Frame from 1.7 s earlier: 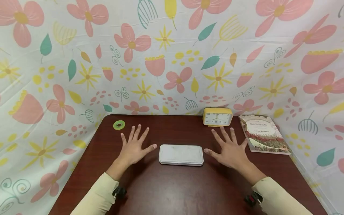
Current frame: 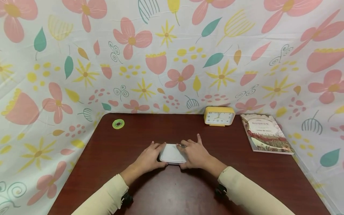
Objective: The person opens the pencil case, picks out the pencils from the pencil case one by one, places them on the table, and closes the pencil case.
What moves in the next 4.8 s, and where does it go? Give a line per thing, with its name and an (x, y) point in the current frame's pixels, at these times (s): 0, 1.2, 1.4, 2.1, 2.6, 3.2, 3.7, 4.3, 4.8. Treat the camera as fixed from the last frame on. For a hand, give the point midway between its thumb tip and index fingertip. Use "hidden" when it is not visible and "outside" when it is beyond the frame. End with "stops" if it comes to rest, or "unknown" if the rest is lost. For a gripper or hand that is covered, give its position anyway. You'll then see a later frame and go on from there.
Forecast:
right hand: (183, 156) (183, 152) (183, 147) (202, 133) (197, 143) (197, 148) unknown

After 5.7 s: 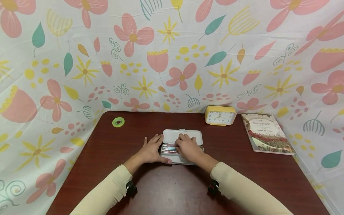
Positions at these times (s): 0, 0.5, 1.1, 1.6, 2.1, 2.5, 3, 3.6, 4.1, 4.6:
pink pencil: hidden (182, 160) (182, 161) (182, 161) (182, 156) (190, 148) (224, 144) stops
right hand: (181, 148) (180, 151) (179, 151) (183, 161) (184, 159) (194, 152) (222, 144) (224, 145) (224, 146) (219, 144)

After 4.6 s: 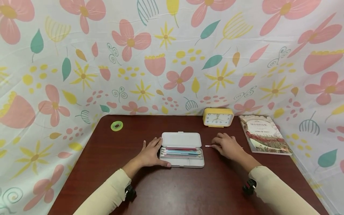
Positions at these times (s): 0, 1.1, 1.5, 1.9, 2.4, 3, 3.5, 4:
dark red pencil: (181, 148) (181, 148) (180, 148) (181, 148) (181, 147) (181, 146) (181, 146) (190, 143)
right hand: (217, 146) (198, 149) (197, 149) (197, 149) (196, 148) (185, 148) (180, 148) (190, 146)

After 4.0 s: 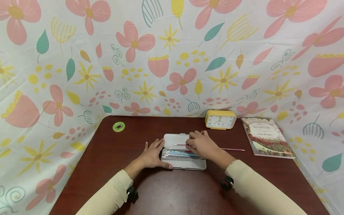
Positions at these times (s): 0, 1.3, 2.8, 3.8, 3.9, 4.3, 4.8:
dark red pencil: (192, 145) (227, 151) stops
right hand: (192, 148) (227, 151) (200, 155) (187, 155) (186, 155) stops

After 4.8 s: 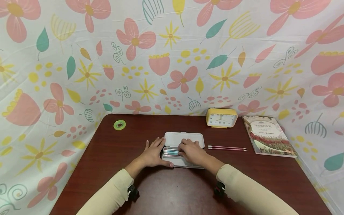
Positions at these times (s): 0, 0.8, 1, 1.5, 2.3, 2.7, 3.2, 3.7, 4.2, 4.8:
gray-blue pencil: (183, 149) (183, 148) (183, 147) (188, 148) (223, 148) (228, 150) stops
right hand: (185, 154) (181, 153) (179, 153) (188, 151) (222, 149) (228, 151) (226, 150) (225, 150) (208, 150) (191, 153)

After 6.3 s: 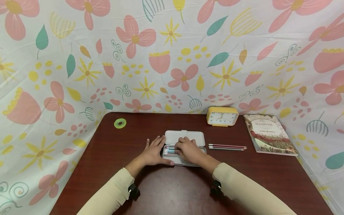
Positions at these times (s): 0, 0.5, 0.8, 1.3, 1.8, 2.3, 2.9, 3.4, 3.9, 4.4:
bright blue pencil: (184, 149) (184, 149) (184, 149) (188, 148) (201, 147) (218, 148) (231, 151) stops
right hand: (181, 152) (177, 152) (177, 151) (184, 150) (196, 148) (213, 147) (225, 150) (224, 150) (222, 149) (202, 151)

